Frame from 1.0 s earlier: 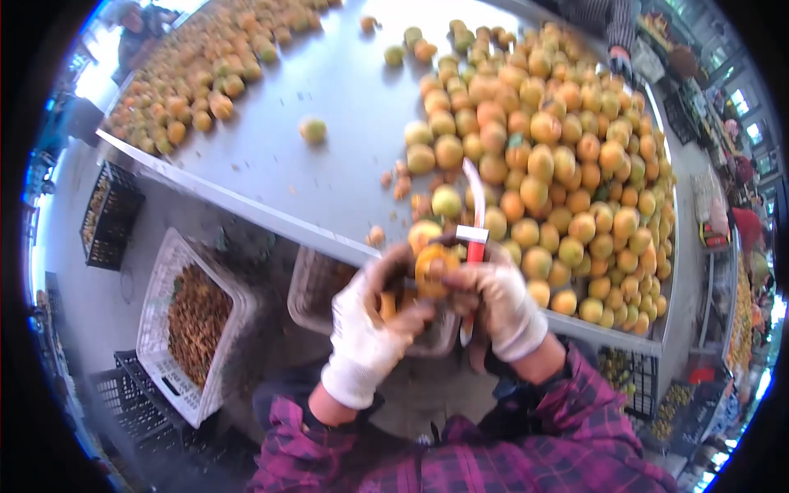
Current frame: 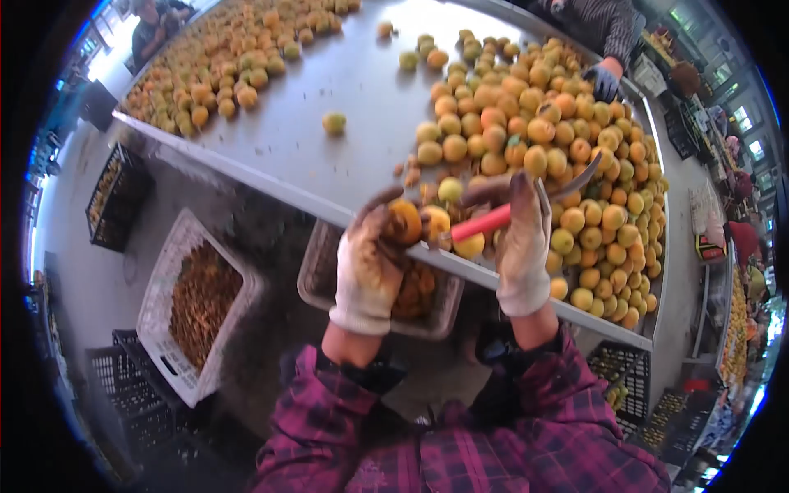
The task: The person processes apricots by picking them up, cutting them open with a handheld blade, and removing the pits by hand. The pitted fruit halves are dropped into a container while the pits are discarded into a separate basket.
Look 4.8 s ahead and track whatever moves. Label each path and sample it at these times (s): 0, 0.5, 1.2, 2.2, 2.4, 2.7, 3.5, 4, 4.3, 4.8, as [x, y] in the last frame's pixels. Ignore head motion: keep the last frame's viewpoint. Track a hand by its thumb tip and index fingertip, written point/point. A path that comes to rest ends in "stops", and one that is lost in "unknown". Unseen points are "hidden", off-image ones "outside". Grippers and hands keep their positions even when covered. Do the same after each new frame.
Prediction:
red-handled knife with curved blade: [512, 213] [491, 228] [488, 211] [457, 227] [453, 227] [487, 203] [403, 254] [458, 213] [500, 207] [656, 227]
split orange apricot: [403, 223] [389, 211] [384, 214] [392, 219] [388, 220] [376, 223] [395, 244] [407, 257] [425, 284] hidden
left hand: [384, 212]/[398, 189] [382, 210]/[382, 189] [377, 209]/[376, 193] [369, 203]/[387, 200] [364, 202]/[386, 198] [353, 203]/[380, 200] [385, 227]/[395, 221] [404, 242]/[407, 229] [430, 255]/[436, 263] [435, 261]/[439, 259]
right hand: [532, 170]/[482, 192] [442, 209]/[443, 198] [457, 194]/[441, 197] [450, 195]/[430, 212] [446, 195]/[423, 211] [472, 169]/[440, 193] [407, 260]/[407, 229] [436, 213]/[436, 232] [484, 209]/[490, 212] [639, 220]/[640, 224]

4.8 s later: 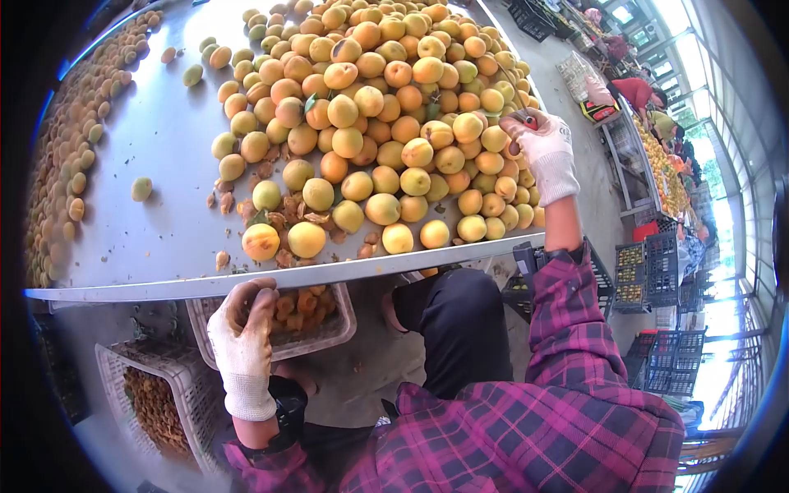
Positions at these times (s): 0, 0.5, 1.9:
red-handled knife with curved blade: [525, 120] [444, 135] [314, 191]
left hand: [267, 296]/[271, 289] [266, 288]/[271, 281] [290, 257]/[261, 213]
right hand: [498, 121]/[503, 124] [441, 149]/[440, 118] [302, 215]/[285, 210]

